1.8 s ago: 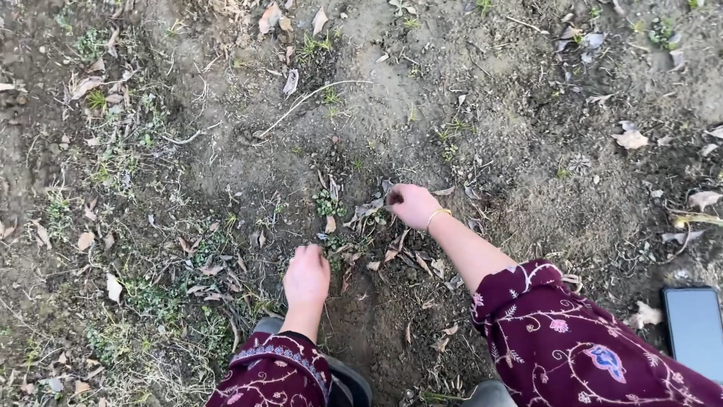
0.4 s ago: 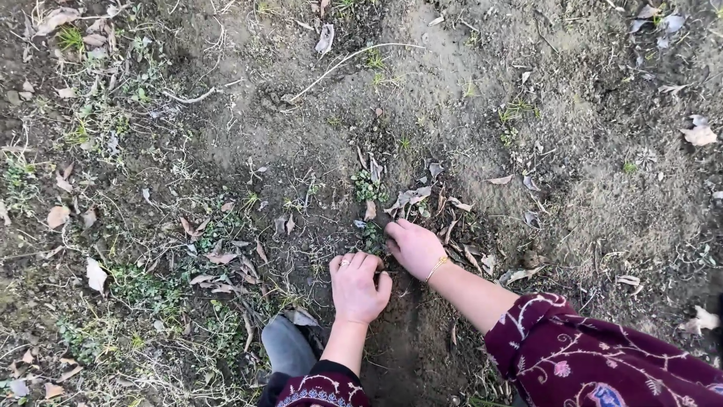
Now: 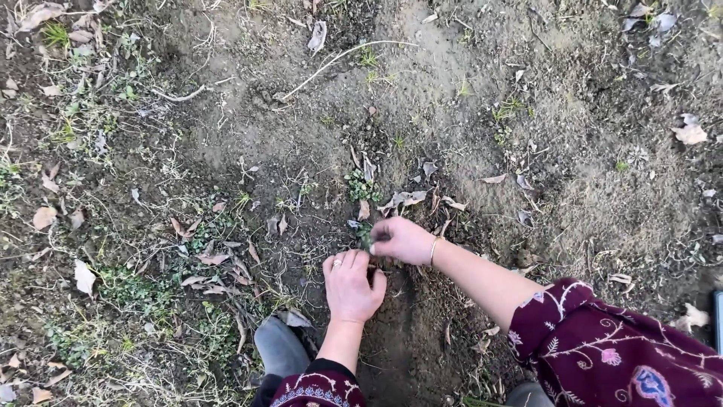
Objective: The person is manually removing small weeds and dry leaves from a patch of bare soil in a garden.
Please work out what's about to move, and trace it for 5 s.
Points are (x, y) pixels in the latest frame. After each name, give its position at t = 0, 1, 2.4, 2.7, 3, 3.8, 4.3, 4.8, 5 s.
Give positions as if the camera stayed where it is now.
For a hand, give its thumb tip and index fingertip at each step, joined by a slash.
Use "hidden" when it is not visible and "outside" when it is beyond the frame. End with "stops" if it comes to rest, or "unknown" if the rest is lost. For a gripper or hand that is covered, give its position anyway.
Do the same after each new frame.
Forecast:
green weed clump: (364, 235) (356, 253) (392, 171) (388, 184) hidden hidden (389, 223) (463, 162) (431, 164)
curled grey dry leaf: (402, 201) (402, 201) (402, 201) (402, 201) (402, 201) (402, 201) (373, 215) (386, 197) (386, 197)
left hand: (375, 274)/(369, 263) (338, 246)/(339, 241) (340, 245)/(343, 238) (342, 245)/(343, 237) (343, 246)/(345, 237) (343, 247)/(345, 238) (345, 245)/(345, 236) stops
right hand: (374, 249)/(375, 247) (367, 270)/(360, 238) (391, 160)/(385, 161) (392, 192)/(381, 181) (377, 217)/(351, 188) (352, 200)/(360, 205) (371, 199)/(369, 206) (459, 141)/(459, 140) (437, 148)/(429, 136)

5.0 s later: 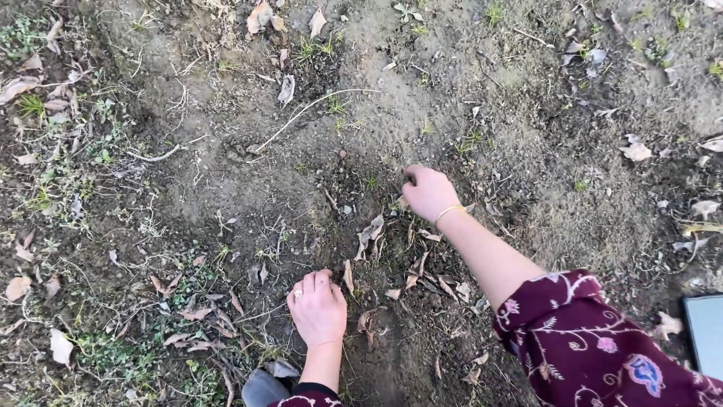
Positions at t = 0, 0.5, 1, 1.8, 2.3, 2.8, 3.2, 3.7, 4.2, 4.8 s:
green weed clump: (407, 201) hidden hidden (394, 184) (416, 191) hidden hidden hidden (435, 122) (447, 148)
right hand: (410, 186)/(402, 174) (363, 178)/(375, 180) (372, 179)/(380, 186) (383, 163)/(392, 175) (409, 152)/(404, 151) (380, 160)/(389, 158) (385, 157)/(390, 154) (442, 140)/(436, 126) (420, 132)/(421, 135) (462, 130)/(459, 128)

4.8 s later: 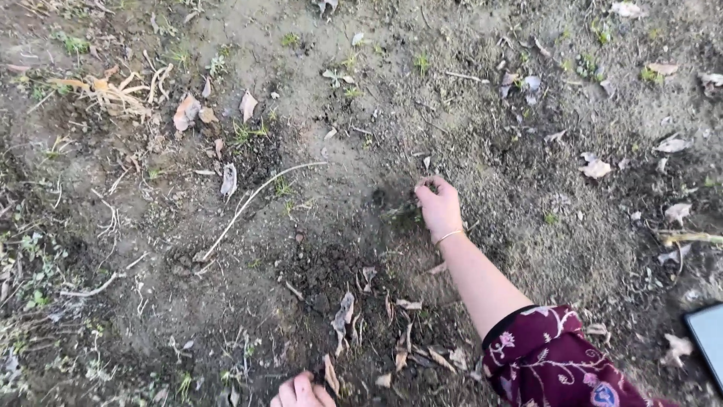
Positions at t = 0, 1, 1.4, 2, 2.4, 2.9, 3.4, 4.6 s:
green weed clump: (409, 209) (390, 240) (399, 230) (321, 286) (300, 318) stops
right hand: (419, 191)/(416, 190) (386, 262)/(391, 259) (390, 251)/(389, 253) (313, 316)/(302, 295) (323, 313)/(335, 309) (341, 383)/(348, 382) (320, 316)/(317, 307) (242, 374)/(229, 386)

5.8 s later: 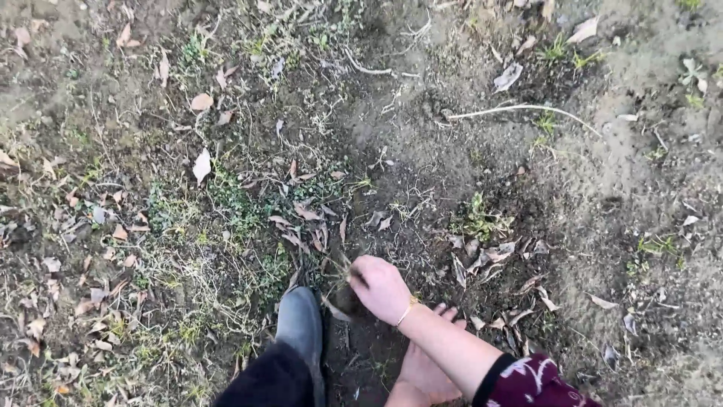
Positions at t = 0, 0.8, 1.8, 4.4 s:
left hand: outside/(464, 372) (462, 381)/(468, 323) (468, 373)/(462, 336) outside/(450, 379)
right hand: (352, 279)/(355, 276) (358, 245)/(362, 249) (396, 209)/(402, 188) (348, 200)/(347, 204)

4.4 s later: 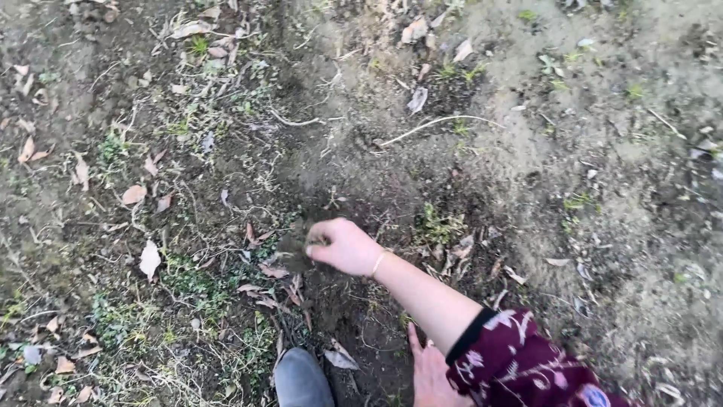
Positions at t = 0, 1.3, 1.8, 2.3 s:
left hand: outside/(460, 385) (463, 367)/(449, 331) (522, 347)/(526, 323) (636, 323)/(623, 312)
right hand: (309, 250)/(309, 255) (674, 260)/(647, 254) outside outside

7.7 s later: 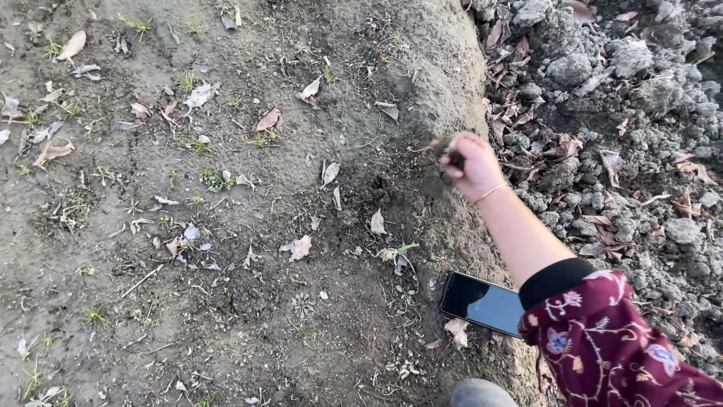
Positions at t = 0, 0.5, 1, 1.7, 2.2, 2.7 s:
right hand: (449, 144)/(454, 145) (430, 154)/(427, 152) (436, 133)/(437, 140) (330, 379)/(331, 381) outside/(362, 403) outside

